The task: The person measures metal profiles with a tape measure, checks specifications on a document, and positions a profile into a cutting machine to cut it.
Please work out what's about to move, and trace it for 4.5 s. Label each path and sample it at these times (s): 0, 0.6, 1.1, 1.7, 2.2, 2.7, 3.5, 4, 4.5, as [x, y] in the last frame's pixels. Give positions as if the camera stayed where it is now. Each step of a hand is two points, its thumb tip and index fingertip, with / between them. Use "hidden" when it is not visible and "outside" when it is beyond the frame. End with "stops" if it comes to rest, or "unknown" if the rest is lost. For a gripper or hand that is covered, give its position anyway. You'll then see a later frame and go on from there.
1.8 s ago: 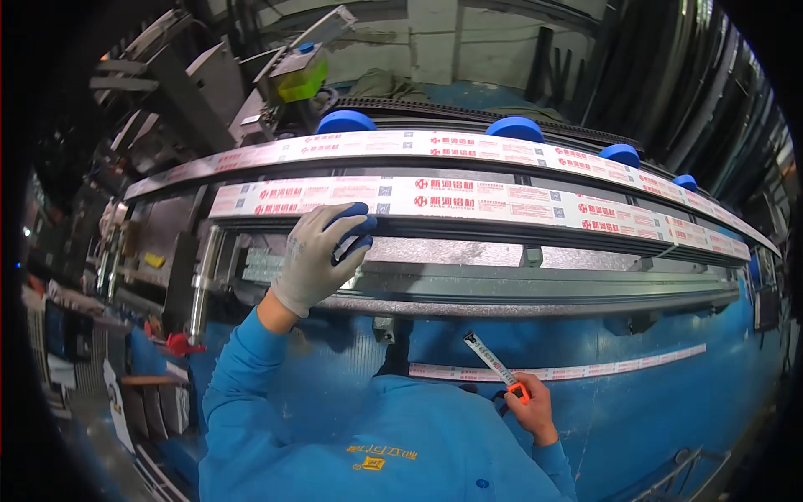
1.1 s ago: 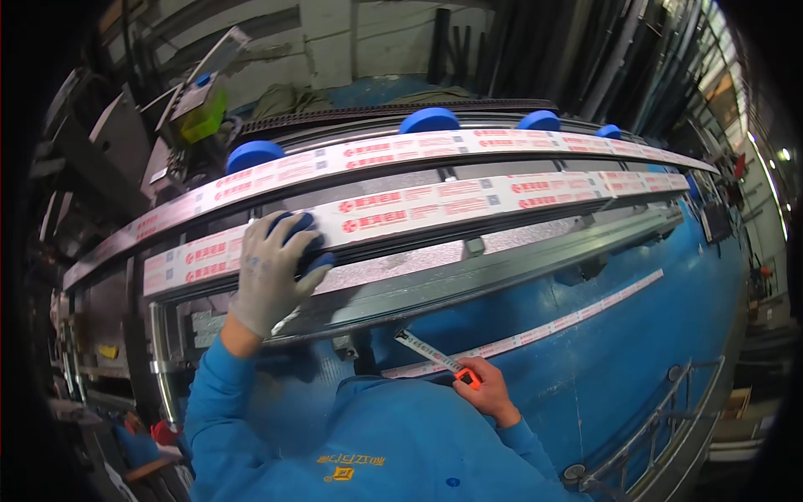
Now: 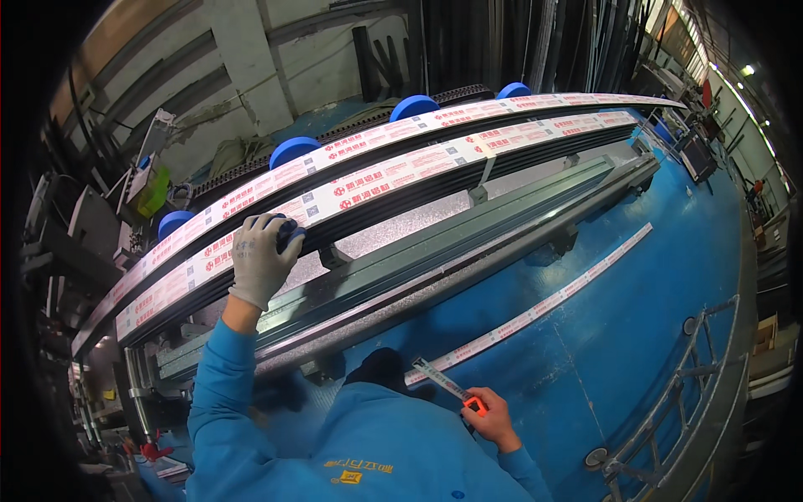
orange tape measure: [476, 405] [507, 357] [503, 255] [536, 239] [534, 226] [535, 213] [539, 192] [539, 184] [543, 176]
left hand: [298, 239]/[287, 226] [292, 229]/[284, 231] [274, 257]/[276, 245] [255, 261]/[255, 256] [252, 266]/[253, 260] unknown
right hand: [463, 410]/[465, 393] [498, 364]/[498, 346] [499, 265]/[485, 243] [529, 249]/[516, 230] [529, 233]/[515, 216] [529, 223]/[516, 205] [533, 203]/[521, 178] [533, 199]/[522, 170] [533, 186]/[526, 161]

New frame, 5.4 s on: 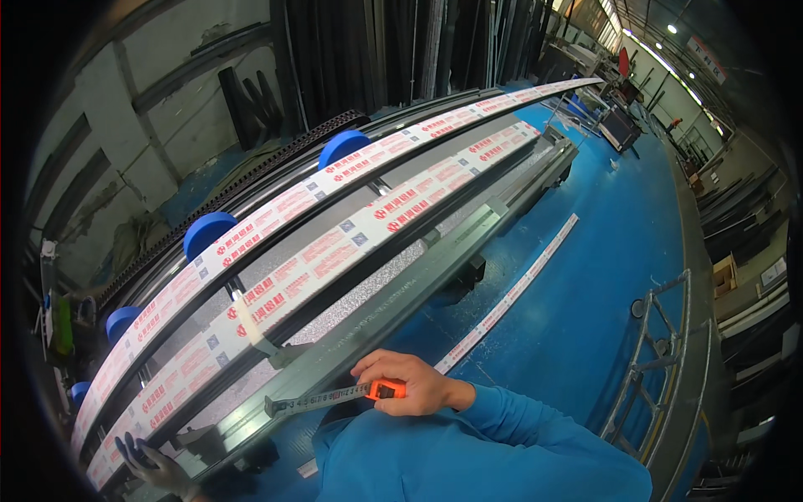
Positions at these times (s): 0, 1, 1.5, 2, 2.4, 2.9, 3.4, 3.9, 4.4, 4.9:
orange tape measure: [386, 390] [434, 464] outside outside outside outside hidden hidden hidden hidden
left hand: [139, 446]/[128, 435] [407, 482]/[402, 480] outside outside outside outside unknown
right hand: [382, 406]/[363, 389] [444, 468]/[425, 457] outside outside outside outside unknown

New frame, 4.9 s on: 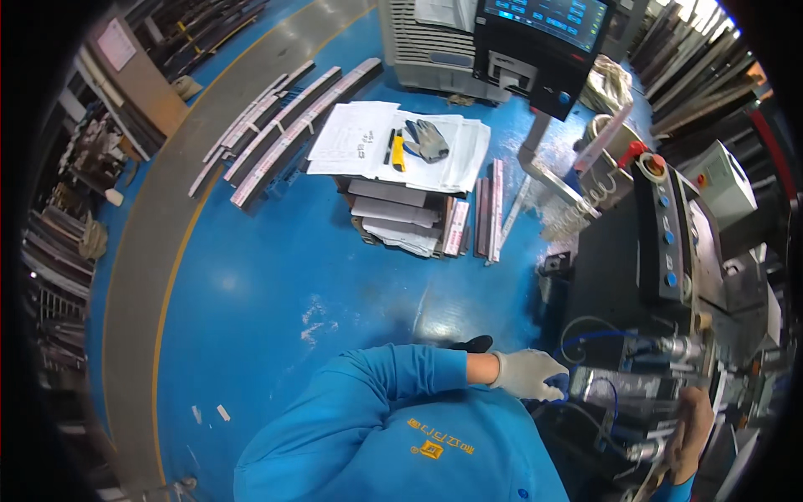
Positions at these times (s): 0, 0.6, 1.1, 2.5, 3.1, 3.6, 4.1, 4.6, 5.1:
left hand: [555, 395]/[554, 385] [571, 284]/[574, 288] [548, 205]/[548, 224] [518, 171]/[527, 162] [494, 126]/[509, 124] [494, 174]/[493, 174] [464, 190]/[473, 169] [399, 219]/[416, 196] [371, 176]/[390, 155]
right hand: [680, 408]/[678, 398] [521, 219]/[499, 219] [541, 112]/[485, 153] [417, 172]/[436, 149] [503, 80]/[488, 104] [498, 110]/[477, 128] [447, 161]/[502, 146] [439, 218]/[456, 190] [348, 149]/[392, 134]

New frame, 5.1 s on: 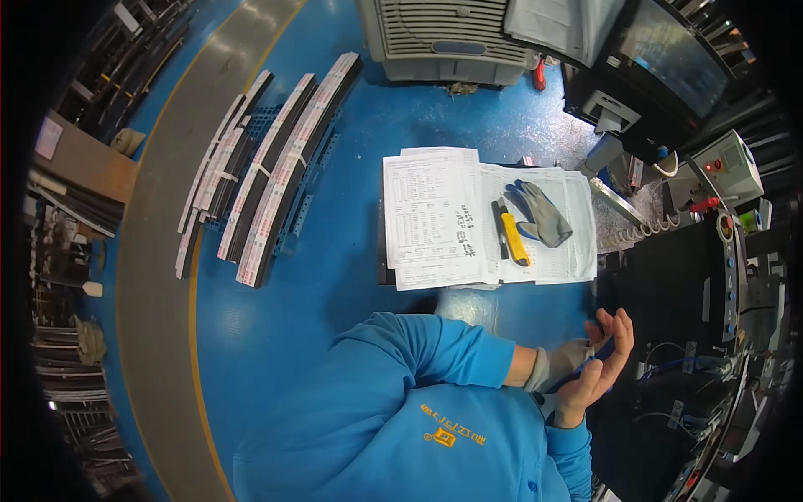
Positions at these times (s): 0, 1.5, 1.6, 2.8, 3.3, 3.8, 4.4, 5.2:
left hand: [579, 345]/[602, 321] [490, 316]/[479, 309] [470, 304]/[454, 299] [450, 252]/[432, 250] [451, 253]/[433, 250] [450, 252]/[432, 248] [454, 252]/[435, 250] [476, 325]/[479, 316]
right hand: [599, 362]/[622, 314] [524, 304]/[546, 271] [517, 307]/[537, 276] [486, 306]/[493, 284] [484, 310]/[492, 289] unknown

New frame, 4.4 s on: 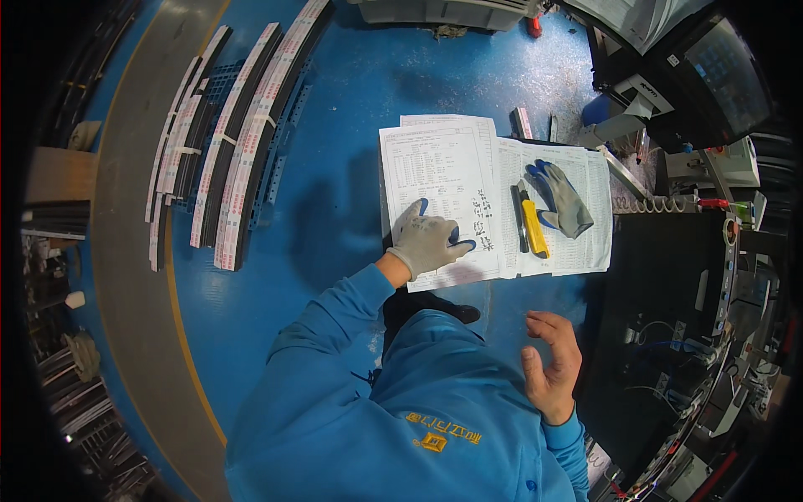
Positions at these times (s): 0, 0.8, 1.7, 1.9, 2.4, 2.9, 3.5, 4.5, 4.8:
left hand: [468, 246]/[444, 240] [497, 333]/[497, 319] [506, 488]/[508, 482] [509, 497]/[509, 492] outside outside outside outside outside
right hand: [519, 350]/[526, 325] [556, 334]/[573, 318] outside/[514, 497] outside outside outside outside outside outside

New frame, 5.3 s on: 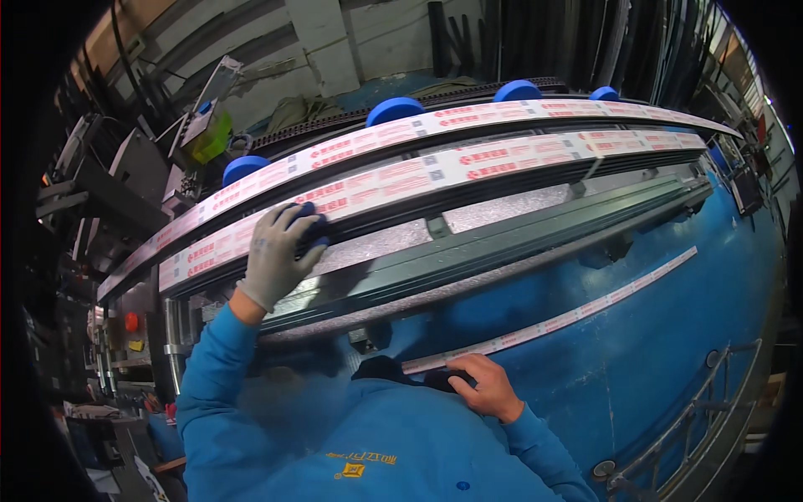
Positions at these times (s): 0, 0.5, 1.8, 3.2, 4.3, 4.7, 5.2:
left hand: [320, 247]/[314, 221] [318, 235]/[311, 219] [257, 259]/[254, 244] [672, 302]/[686, 284] [632, 306]/[629, 266] [507, 342]/[498, 326] [496, 422]/[488, 406]
right hand: [455, 380]/[452, 365] [521, 362]/[520, 344] [597, 197]/[601, 181] [657, 270]/[648, 251] [658, 201]/[636, 183] [561, 93]/[543, 94] [644, 184]/[600, 157]

